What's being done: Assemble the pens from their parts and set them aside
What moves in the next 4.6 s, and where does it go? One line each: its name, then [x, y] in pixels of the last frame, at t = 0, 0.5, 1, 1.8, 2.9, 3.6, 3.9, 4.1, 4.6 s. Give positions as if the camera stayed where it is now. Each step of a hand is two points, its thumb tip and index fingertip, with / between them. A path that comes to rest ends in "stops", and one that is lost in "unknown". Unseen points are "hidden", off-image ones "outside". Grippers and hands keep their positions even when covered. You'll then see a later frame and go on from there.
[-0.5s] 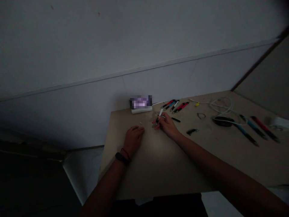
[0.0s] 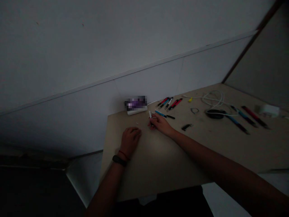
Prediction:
white pen barrel with black end: [150, 116] [150, 117] [149, 118] [145, 129] [146, 129] [146, 133] [150, 132] [148, 130] [150, 130]
left hand: [140, 134]/[141, 131] [140, 134]/[140, 133] [138, 133]/[139, 133] [138, 131]/[139, 131] [138, 132]/[139, 132] [140, 134]/[140, 134] [145, 131]/[148, 132] [138, 120]/[140, 122] [149, 131]/[153, 124]
right hand: [149, 119]/[150, 120] [148, 121]/[149, 121] [148, 121]/[149, 122] [146, 131]/[144, 131] [146, 129]/[146, 129] [145, 136]/[144, 135] [144, 137]/[145, 138] [144, 134]/[142, 133] [146, 132]/[144, 133]

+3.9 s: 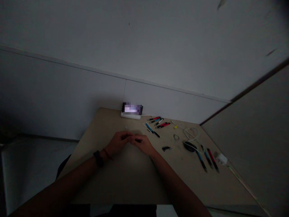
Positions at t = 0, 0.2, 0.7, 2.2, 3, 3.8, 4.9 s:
white pen barrel with black end: [137, 140] [136, 137] [138, 138] [131, 130] [131, 132] stops
thin white ink refill: hidden hidden hidden [140, 131] [138, 132] [137, 127] [138, 125]
left hand: [134, 137]/[135, 139] [130, 124]/[131, 127] [137, 138]/[143, 133] [135, 132]/[137, 132] [136, 134]/[136, 134] [136, 135]/[139, 133] [136, 134]/[139, 133]
right hand: [130, 142]/[129, 144] [131, 139]/[128, 137] [133, 138]/[130, 138] [146, 133]/[145, 133] [144, 135]/[144, 135] [138, 131]/[138, 133] [136, 132]/[136, 133]

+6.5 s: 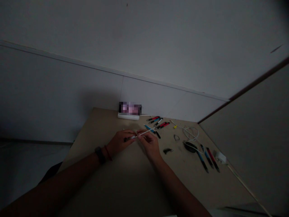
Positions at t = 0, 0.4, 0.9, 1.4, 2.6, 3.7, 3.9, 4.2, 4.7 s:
thin white ink refill: [146, 131] [142, 133] [139, 136] [136, 133] [139, 133] [138, 135] [138, 135] [138, 135] [135, 132]
right hand: [138, 137]/[138, 138] [135, 138]/[135, 139] [136, 138]/[136, 137] [136, 138]/[136, 133] [144, 132]/[145, 131] [140, 135]/[140, 135] [140, 135]/[140, 136] [140, 135]/[141, 135] [147, 131]/[146, 127]

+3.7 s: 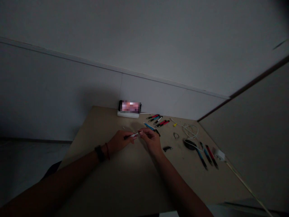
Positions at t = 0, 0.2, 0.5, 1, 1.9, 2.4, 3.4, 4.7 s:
white pen barrel with black end: [131, 136] [131, 136] [131, 136] [129, 134] [127, 128] [127, 127] [130, 135] [131, 135]
thin white ink refill: [137, 133] [138, 133] [138, 133] [135, 130] [132, 122] [131, 120] [138, 131] [138, 132]
black pen grip section: [158, 133] [158, 133] [158, 133] [158, 133] [158, 132] [158, 130] [151, 125] [147, 128]
left hand: [136, 138]/[133, 144] [136, 138]/[133, 144] [136, 138]/[133, 144] [135, 134]/[134, 140] [132, 128]/[134, 131] [131, 127]/[133, 131] [136, 136]/[130, 143] [136, 136]/[131, 143]
right hand: [140, 133]/[140, 133] [140, 133]/[140, 134] [140, 133]/[141, 133] [147, 129]/[146, 125] [161, 128]/[158, 126] [157, 131]/[156, 130] [152, 126]/[153, 124] [148, 129]/[149, 126]

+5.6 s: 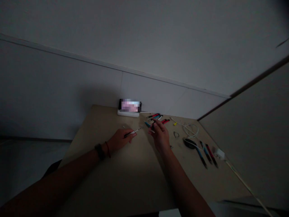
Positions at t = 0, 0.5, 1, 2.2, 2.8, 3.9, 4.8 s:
black pen grip section: [153, 124] [153, 126] [155, 123] [144, 128] [139, 131] [143, 136] [139, 134]
right hand: [154, 124]/[153, 120] [153, 125]/[152, 123] [153, 124]/[152, 124] [142, 130]/[140, 133] [137, 134]/[138, 138] [136, 134]/[140, 142] [140, 132]/[142, 136]

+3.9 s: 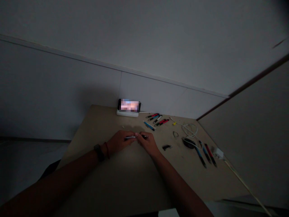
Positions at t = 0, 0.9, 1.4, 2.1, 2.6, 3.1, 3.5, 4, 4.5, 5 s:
black pen grip section: [142, 136] [138, 134] [138, 134] [138, 133] [137, 134] [138, 133] [137, 133] [137, 133] [138, 133] [144, 130]
right hand: [135, 134]/[139, 142] [139, 132]/[141, 136] [138, 132]/[142, 137] [138, 133]/[141, 136] [137, 134]/[141, 138] [136, 135]/[136, 134] [138, 135]/[135, 131] [137, 135]/[135, 131] [136, 135]/[136, 135] [143, 128]/[144, 131]

